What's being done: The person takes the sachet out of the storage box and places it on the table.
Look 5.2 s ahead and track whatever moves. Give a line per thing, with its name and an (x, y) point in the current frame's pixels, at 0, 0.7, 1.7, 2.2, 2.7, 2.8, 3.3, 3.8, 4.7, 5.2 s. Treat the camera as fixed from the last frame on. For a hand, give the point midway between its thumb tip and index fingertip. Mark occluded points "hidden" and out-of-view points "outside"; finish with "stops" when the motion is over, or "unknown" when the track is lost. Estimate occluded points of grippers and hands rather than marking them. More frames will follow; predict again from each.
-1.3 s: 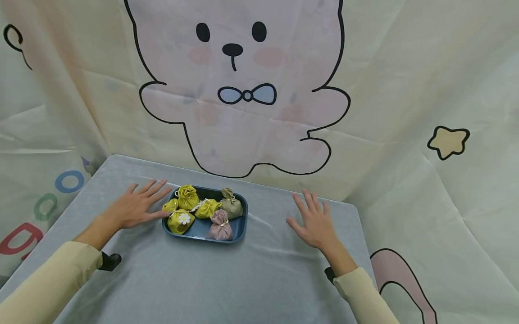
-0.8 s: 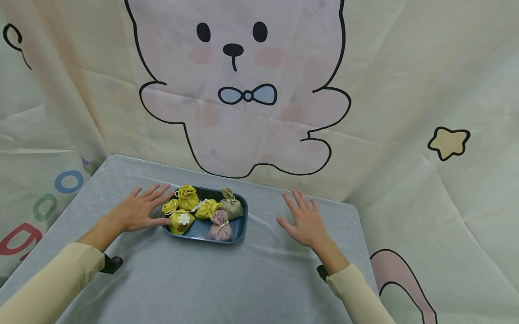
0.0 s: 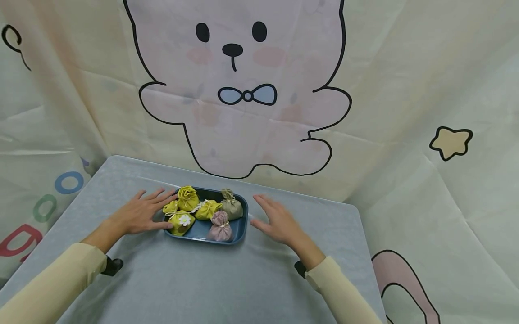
pink drawstring sachet: (221, 228) (221, 228) (221, 228) (218, 227) (219, 228) (219, 228) (230, 217) (244, 206) (283, 211) (289, 212)
right hand: (255, 209) (234, 214) (220, 218) (220, 220) (220, 222) (220, 222) (233, 209) (248, 196) (289, 203) (297, 204)

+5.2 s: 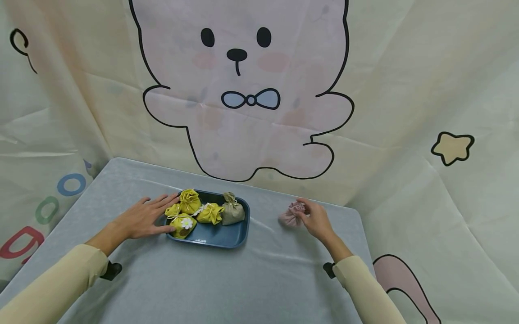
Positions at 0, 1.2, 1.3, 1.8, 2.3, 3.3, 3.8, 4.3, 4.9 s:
pink drawstring sachet: (291, 215) (289, 227) stops
right hand: (299, 207) (298, 202) (295, 200) (275, 193) (254, 191) (233, 193) (231, 196) (234, 198) (240, 191)

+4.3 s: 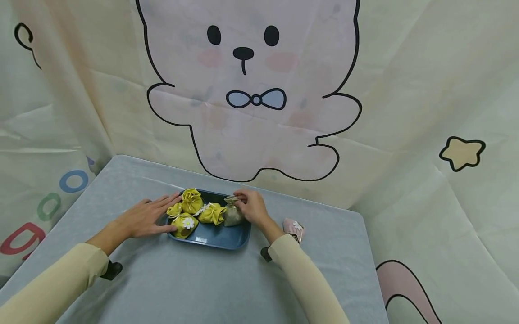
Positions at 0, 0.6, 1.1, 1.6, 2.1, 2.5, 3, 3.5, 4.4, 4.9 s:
olive green drawstring sachet: (233, 212) (236, 206) (251, 200) (271, 203) (273, 213) (272, 217) (271, 213) stops
right hand: (237, 199) (243, 192) (261, 186) (280, 190) (283, 201) (280, 204) (267, 198) (242, 199) (220, 211) (216, 207)

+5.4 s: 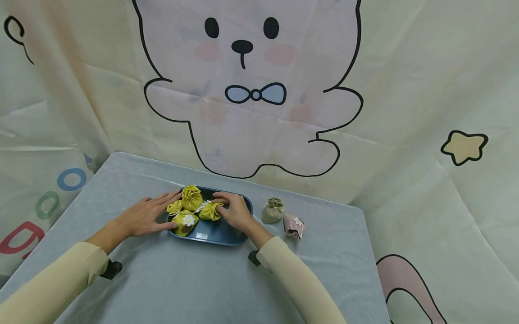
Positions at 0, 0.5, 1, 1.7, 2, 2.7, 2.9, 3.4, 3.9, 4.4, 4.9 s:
yellow sachet with white flower: (210, 212) (219, 213) (233, 204) (264, 206) (268, 213) (261, 226) (263, 234) stops
right hand: (216, 201) (224, 196) (240, 189) (272, 190) (277, 198) (269, 210) (269, 211) (267, 209) (251, 203) (236, 201) (226, 197)

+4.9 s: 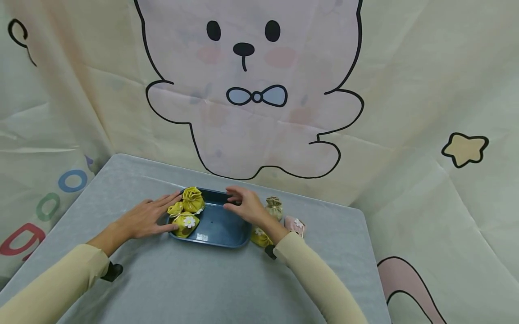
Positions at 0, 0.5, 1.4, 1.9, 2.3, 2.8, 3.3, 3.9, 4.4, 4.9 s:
yellow sachet with white flower: (193, 201) (193, 201) (193, 201) (192, 200) (192, 200) (191, 202) (195, 202) (201, 201) (214, 203) (231, 206)
right hand: (227, 198) (217, 197) (201, 192) (194, 192) (191, 193) (193, 193) (196, 192) (203, 189) (217, 191) (235, 194)

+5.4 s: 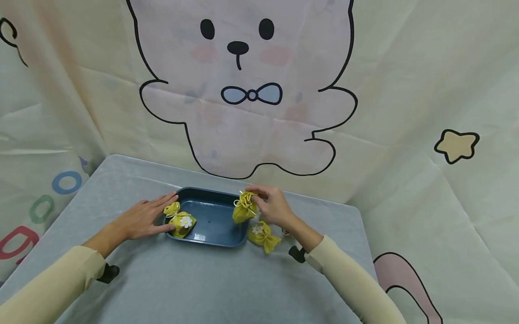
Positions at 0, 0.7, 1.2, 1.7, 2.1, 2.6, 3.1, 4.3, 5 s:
yellow sachet with white flower: (245, 208) (269, 220) (281, 229) (291, 238) (291, 247) (288, 249) (286, 248) (287, 249) hidden
right hand: (250, 195) (278, 207) (292, 217) (303, 227) (303, 234) (298, 236) (294, 238) (258, 210) (232, 211)

